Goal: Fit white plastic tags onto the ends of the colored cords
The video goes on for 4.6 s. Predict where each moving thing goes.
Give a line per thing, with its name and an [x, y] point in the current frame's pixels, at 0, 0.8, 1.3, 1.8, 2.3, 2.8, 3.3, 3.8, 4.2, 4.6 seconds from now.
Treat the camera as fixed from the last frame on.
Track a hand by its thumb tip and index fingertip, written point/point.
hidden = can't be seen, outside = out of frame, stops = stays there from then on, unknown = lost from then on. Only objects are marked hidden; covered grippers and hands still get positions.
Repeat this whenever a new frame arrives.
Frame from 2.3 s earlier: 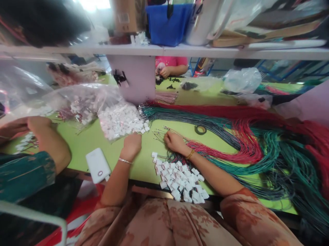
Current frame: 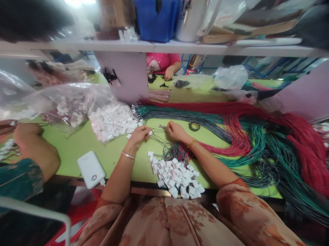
white plastic tag: [150, 133] [153, 131] [158, 131] [156, 129] [155, 129] [158, 130] [155, 130] [159, 131] [159, 131] [161, 132]
left hand: [152, 130]/[151, 131] [154, 128]/[152, 128] [158, 129]/[157, 129] [155, 127]/[155, 127] [155, 127]/[155, 127] [159, 128]/[158, 128] [156, 128]/[156, 128] [160, 129]/[159, 128] [159, 129]/[159, 128] [162, 130]/[163, 129]
right hand: [168, 128]/[167, 129] [162, 125]/[162, 125] [165, 123]/[163, 124] [164, 130]/[163, 132] [165, 132]/[164, 133] [162, 132]/[162, 133] [168, 124]/[169, 116] [164, 129]/[165, 129] [164, 130]/[167, 133] [162, 130]/[166, 134]

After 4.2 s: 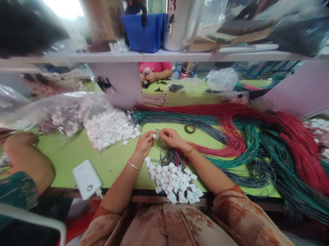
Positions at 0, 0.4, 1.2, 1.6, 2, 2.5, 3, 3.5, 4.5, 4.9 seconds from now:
white plastic tag: hidden hidden hidden hidden [137, 134] [148, 136] [152, 136] [153, 136] [150, 137] [150, 135]
left hand: [154, 134]/[155, 133] [158, 135]/[158, 134] [194, 182]/[201, 175] [129, 142]/[127, 141] [141, 134]/[142, 133] [149, 133]/[148, 133] [152, 133]/[152, 133] [154, 134]/[155, 134] [151, 135]/[152, 135] [152, 135]/[151, 133]
right hand: [159, 135]/[162, 138] [158, 135]/[162, 139] [156, 141]/[157, 141] [156, 139]/[156, 140] [153, 133]/[155, 135] [155, 138]/[156, 140] [155, 134]/[158, 137] [155, 137]/[156, 140] [160, 133]/[160, 134] [164, 128]/[163, 128]

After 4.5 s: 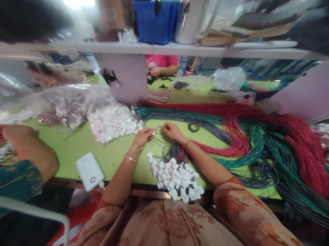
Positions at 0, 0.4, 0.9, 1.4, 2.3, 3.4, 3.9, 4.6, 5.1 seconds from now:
left hand: [155, 131]/[156, 131] [156, 131]/[155, 129] [155, 129]/[154, 128] [158, 131]/[157, 129] [156, 131]/[156, 131] [155, 129]/[155, 128] [158, 130]/[158, 129] [192, 177]/[198, 171] [137, 135]/[139, 131]
right hand: [163, 129]/[164, 130] [167, 125]/[167, 125] [162, 129]/[164, 132] [160, 132]/[163, 135] [172, 124]/[171, 126] [162, 132]/[163, 132] [160, 132]/[162, 134] [159, 138]/[159, 139] [156, 130]/[156, 131]

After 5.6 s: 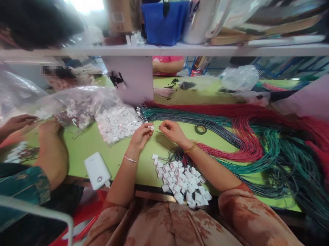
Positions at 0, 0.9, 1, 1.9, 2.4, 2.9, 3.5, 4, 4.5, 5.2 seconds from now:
white plastic tag: [151, 128] [157, 131] [157, 131] [156, 129] [159, 131] [155, 135] [161, 133] [161, 133] [164, 134] [163, 136]
left hand: [151, 129]/[152, 126] [158, 130]/[157, 128] [159, 130]/[157, 128] [156, 129]/[157, 126] [160, 131]/[159, 128] [156, 133]/[156, 132] [161, 132]/[160, 131] [162, 132]/[160, 131] [165, 134]/[163, 133] [164, 135]/[163, 134]
right hand: [160, 128]/[162, 131] [160, 132]/[163, 136] [161, 132]/[162, 136] [162, 133]/[164, 134] [161, 132]/[163, 135] [164, 136]/[165, 138] [168, 136]/[168, 137] [168, 136]/[168, 137] [167, 137]/[168, 139] [176, 127]/[176, 129]

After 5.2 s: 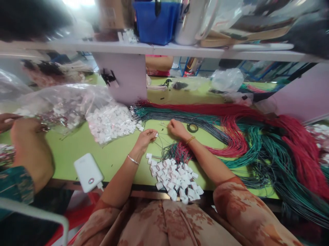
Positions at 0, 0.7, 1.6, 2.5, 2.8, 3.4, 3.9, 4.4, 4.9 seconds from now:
white plastic tag: [156, 135] [157, 133] [158, 135] [154, 153] stops
white plastic tag: hidden hidden hidden [139, 125] [152, 132] [153, 133] [150, 134] [154, 132] [156, 133]
left hand: [158, 133]/[157, 133] [158, 133]/[157, 132] [160, 134]/[158, 134] [141, 129]/[142, 126] [152, 131]/[153, 130] [155, 132]/[154, 133] [152, 133]/[150, 134] [154, 131]/[153, 131] [156, 131]/[155, 131]
right hand: [170, 126]/[169, 128] [164, 128]/[164, 129] [162, 134]/[163, 137] [157, 136]/[157, 137] [158, 134]/[159, 136] [158, 136]/[158, 138] [157, 132]/[158, 133] [161, 131]/[161, 132] [159, 135]/[159, 135]

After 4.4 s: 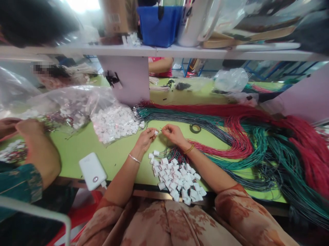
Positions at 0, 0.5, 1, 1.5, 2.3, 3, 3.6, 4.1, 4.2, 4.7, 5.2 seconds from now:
white plastic tag: [156, 133] [158, 133] [158, 135] [157, 135] [159, 135] [161, 135] [157, 136] [160, 135] [158, 141] hidden hidden
bundle of red, green and black tagged cords: [179, 154] [179, 154] [179, 154] [179, 154] [179, 154] [179, 154] [179, 154] [194, 153] [194, 153] [204, 133] [207, 139]
left hand: [157, 131]/[156, 131] [158, 131]/[157, 131] [159, 133]/[158, 134] [159, 133]/[158, 133] [159, 132]/[159, 133] [163, 134]/[161, 134] [164, 138]/[161, 137] [196, 163]/[191, 145] [192, 160]/[187, 148] [193, 134]/[193, 123] [197, 121]/[202, 117]
right hand: [163, 131]/[163, 132] [162, 135]/[161, 136] [161, 136]/[162, 138] [163, 129]/[164, 132] [166, 135]/[166, 136] [164, 135]/[165, 138] [187, 149]/[184, 133] [196, 153]/[194, 147] [196, 154]/[194, 145] [207, 139]/[205, 139] [201, 146]/[203, 143]

